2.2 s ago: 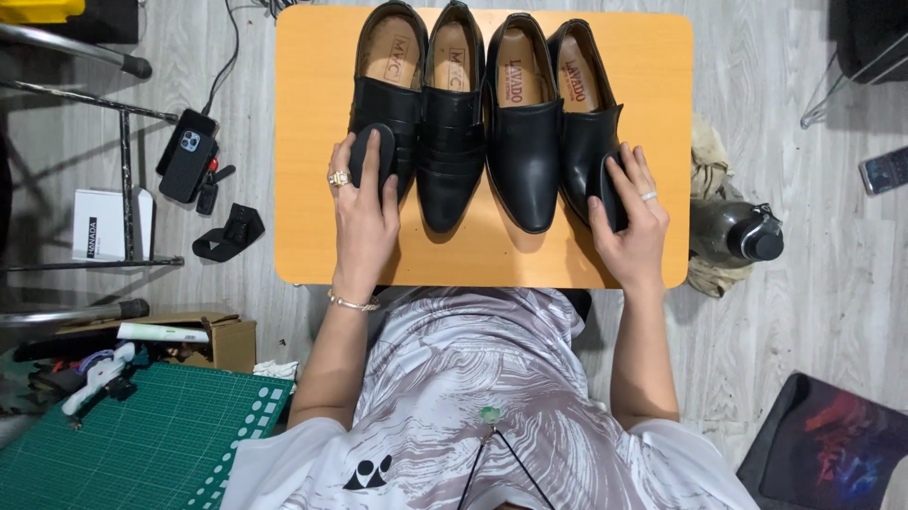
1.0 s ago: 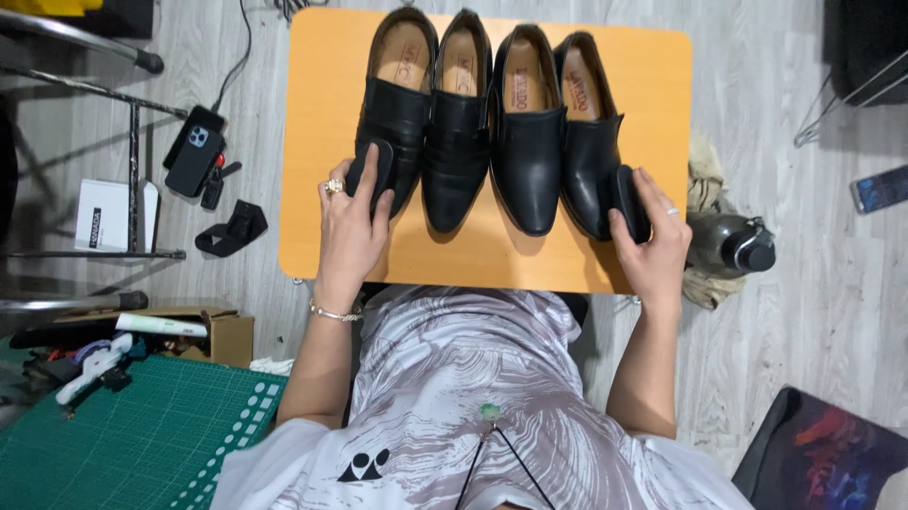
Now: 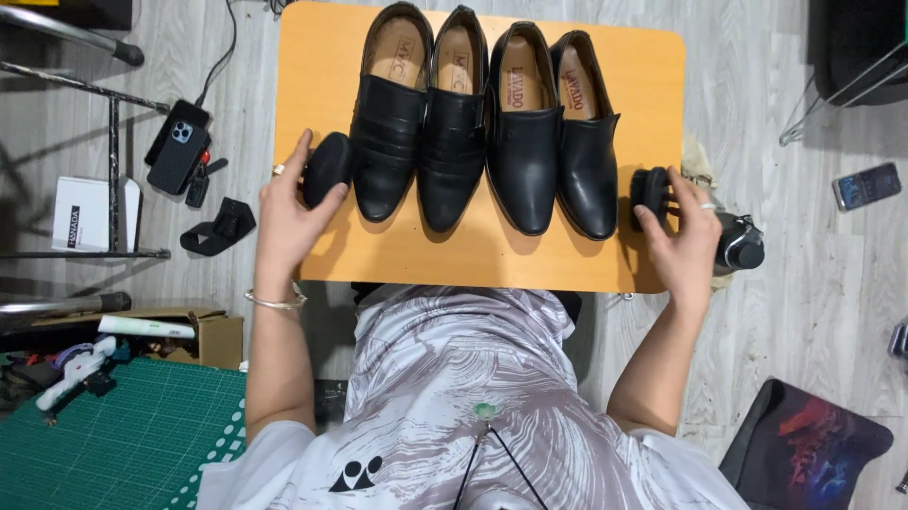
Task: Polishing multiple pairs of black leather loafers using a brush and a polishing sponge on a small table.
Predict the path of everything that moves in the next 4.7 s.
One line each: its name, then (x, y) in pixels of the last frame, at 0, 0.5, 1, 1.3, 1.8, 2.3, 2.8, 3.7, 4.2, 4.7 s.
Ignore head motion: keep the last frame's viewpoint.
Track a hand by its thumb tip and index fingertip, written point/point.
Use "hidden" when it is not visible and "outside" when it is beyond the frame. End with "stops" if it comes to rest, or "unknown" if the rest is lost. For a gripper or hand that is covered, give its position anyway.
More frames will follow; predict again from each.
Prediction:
black oval polishing sponge: (326, 169) (341, 158) (341, 136) (338, 128) (361, 126) (387, 130) (396, 136) (382, 152) (378, 127) (444, 160)
black oval polishing sponge: (651, 198) (619, 197) (608, 146) (601, 139) (583, 140) (538, 151) (514, 177) (547, 157) (516, 187) (575, 172)
left hand: (345, 192)/(309, 131) (359, 180)/(325, 130) (358, 157)/(323, 107) (354, 149)/(320, 95) (369, 151)/(346, 95) (387, 158)/(380, 109) (392, 165)/(392, 113) (372, 182)/(382, 129) (372, 159)/(374, 102) (432, 185)/(448, 136)
right hand: (637, 210)/(670, 168) (602, 204)/(638, 161) (589, 164)/(621, 113) (582, 160)/(615, 103) (563, 159)/(591, 104) (526, 172)/(542, 126) (507, 202)/(514, 153) (545, 179)/(544, 139) (517, 209)/(507, 171) (571, 196)/(574, 152)

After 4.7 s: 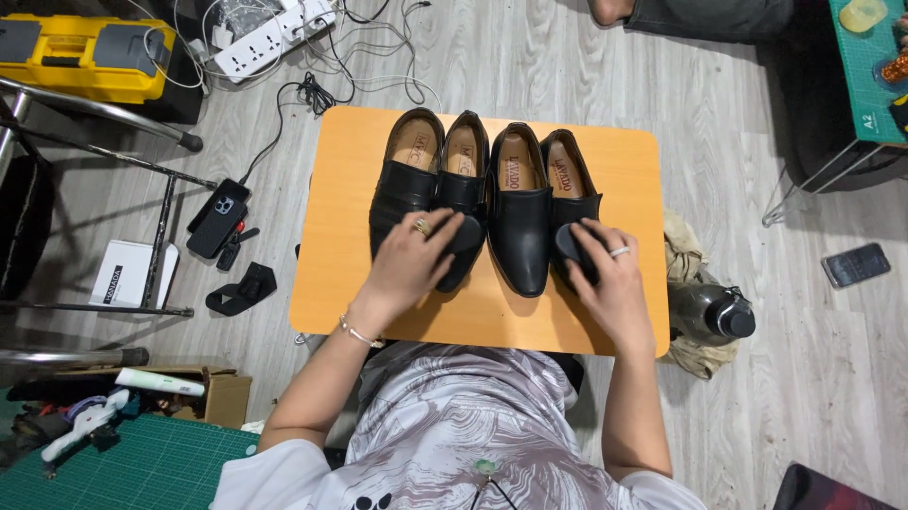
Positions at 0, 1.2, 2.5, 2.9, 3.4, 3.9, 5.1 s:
black oval polishing sponge: (458, 235) (432, 221) (396, 191) (432, 201) (460, 254) (413, 206) (450, 246)
black oval polishing sponge: (573, 244) (539, 249) (526, 257) (579, 238) (570, 212) (522, 249) (536, 213)
left hand: (448, 257)/(462, 216) (422, 244)/(430, 206) (398, 218)/(396, 180) (427, 221)/(431, 188) (449, 273)/(468, 243) (405, 231)/(412, 196) (437, 264)/(456, 234)
right hand: (572, 265)/(571, 227) (539, 269)/(534, 232) (527, 274)/(513, 246) (573, 255)/(576, 222) (562, 229)/(565, 196) (526, 270)/(511, 242) (537, 234)/(530, 196)

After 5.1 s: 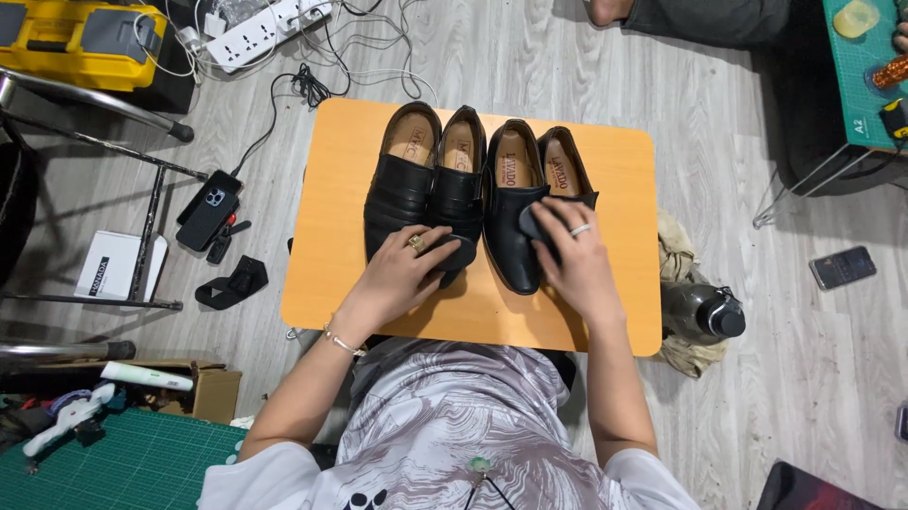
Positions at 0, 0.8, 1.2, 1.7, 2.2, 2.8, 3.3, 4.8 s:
black oval polishing sponge: (451, 254) (437, 207) (457, 239) (455, 252) (438, 210) (433, 230) (446, 222) (449, 235)
black oval polishing sponge: (538, 222) (571, 245) (553, 229) (538, 257) (544, 232) (558, 251) (550, 243) (519, 245)
left hand: (438, 271)/(458, 242) (437, 230)/(442, 196) (449, 260)/(464, 228) (445, 273)/(462, 244) (433, 232)/(443, 201) (424, 254)/(441, 224) (436, 246)/(455, 214) (433, 256)/(453, 222)
right hand: (538, 243)/(532, 206) (567, 265)/(563, 227) (551, 250)/(545, 214) (543, 278)/(530, 247) (544, 253)/(538, 221) (557, 269)/(547, 237) (548, 262)/(540, 230) (528, 262)/(517, 234)

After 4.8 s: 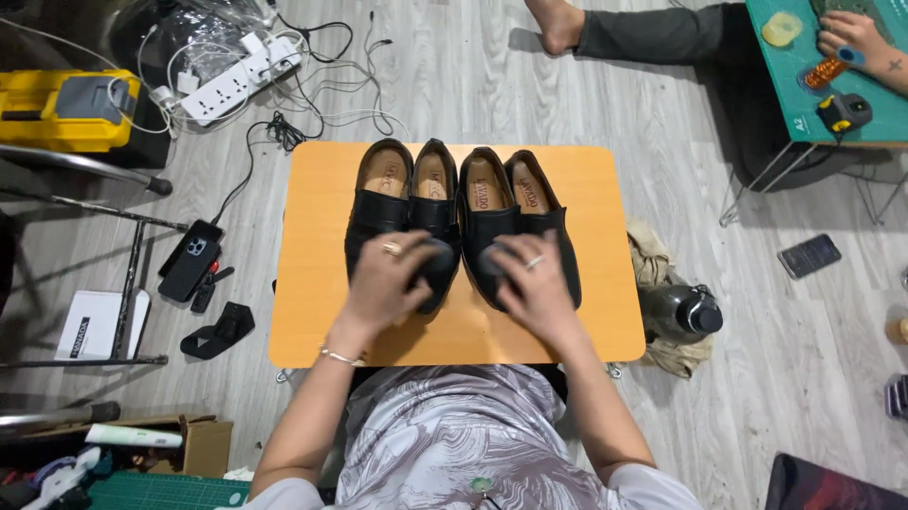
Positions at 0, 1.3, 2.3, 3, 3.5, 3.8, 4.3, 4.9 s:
black oval polishing sponge: (430, 259) (409, 247) (422, 246) (394, 238) (387, 241) (394, 239) (380, 243) (414, 249)
black oval polishing sponge: (498, 262) (509, 261) (502, 258) (539, 250) (541, 246) (534, 247) (548, 247) (515, 255)
left hand: (417, 281)/(432, 246) (403, 273)/(416, 239) (408, 272)/(422, 238) (400, 269)/(412, 238) (396, 268)/(410, 238) (396, 268)/(407, 235) (388, 273)/(399, 242) (400, 272)/(414, 239)
right hand: (508, 278)/(494, 252) (509, 284)/(496, 258) (515, 280)/(502, 254) (524, 273)/(515, 247) (528, 272)/(518, 247) (526, 271)/(519, 245) (534, 271)/(525, 247) (521, 272)/(511, 247)

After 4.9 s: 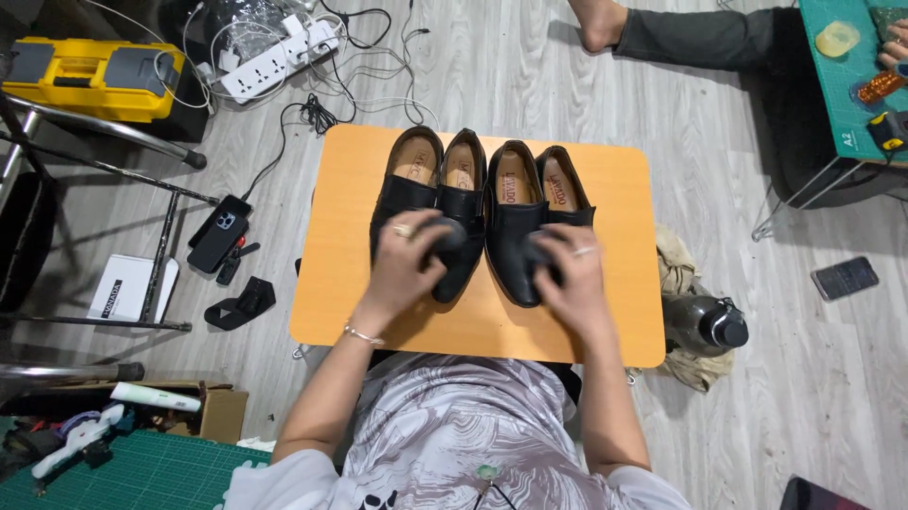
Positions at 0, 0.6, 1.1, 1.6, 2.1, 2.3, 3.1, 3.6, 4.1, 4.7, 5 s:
black oval polishing sponge: (441, 237) (442, 235) (385, 219) (354, 223) (327, 221) (467, 262) (399, 235) (429, 243) (406, 235) (447, 256) (419, 237)
black oval polishing sponge: (542, 251) (538, 245) (590, 245) (642, 257) (640, 255) (536, 258) (613, 254) (550, 254) (569, 250) (533, 265) (574, 252)
left hand: (425, 259)/(442, 226) (425, 259)/(446, 227) (384, 250)/(397, 219) (360, 248)/(371, 218) (335, 247)/(342, 215) (449, 283)/(469, 254) (391, 261)/(406, 230) (419, 269)/(439, 239) (397, 265)/(416, 235) (429, 285)/(448, 253) (414, 271)/(429, 239)
right hand: (546, 269)/(540, 243) (542, 265)/(532, 241) (584, 264)/(578, 238) (625, 269)/(630, 241) (629, 268)/(636, 238) (538, 275)/(535, 244) (596, 269)/(602, 238) (548, 270)/(541, 245) (563, 268)/(554, 242) (533, 281)/(525, 257) (566, 269)/(559, 242)

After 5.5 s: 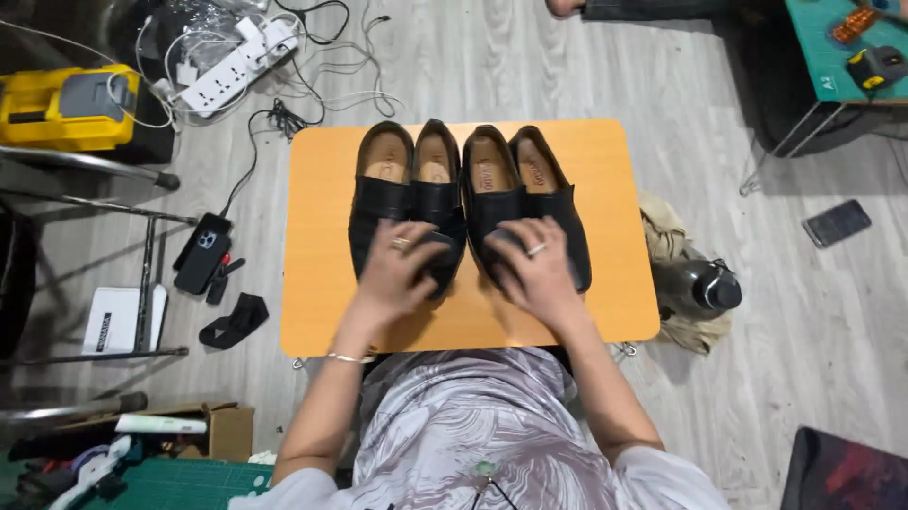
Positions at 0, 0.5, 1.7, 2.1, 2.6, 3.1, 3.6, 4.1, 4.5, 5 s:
black oval polishing sponge: (433, 249) (415, 249) (403, 251) (392, 254) (350, 254) (371, 266) (349, 248) (368, 243) (403, 250) (396, 248)
black oval polishing sponge: (502, 248) (510, 248) (520, 246) (533, 246) (563, 238) (540, 238) (586, 238) (567, 242) (515, 253) (532, 248)
black loafer with banded upper: (380, 200) (380, 200) (380, 200) (370, 200) (342, 197) (361, 200) (376, 212) stops
left hand: (424, 279)/(438, 246) (427, 267)/(424, 231) (427, 260)/(413, 234) (416, 256)/(404, 224) (377, 263)/(360, 234) (398, 275)/(370, 230) (378, 250)/(336, 202) (403, 258)/(393, 225) (433, 262)/(421, 227) (431, 264)/(414, 236)
right hand: (506, 263)/(494, 239) (492, 261)/(498, 240) (502, 259)/(513, 233) (515, 257)/(526, 231) (540, 248)/(555, 225) (524, 248)/(537, 224) (563, 241)/(580, 222) (543, 243)/(561, 223) (497, 265)/(515, 238) (508, 259)/(530, 234)

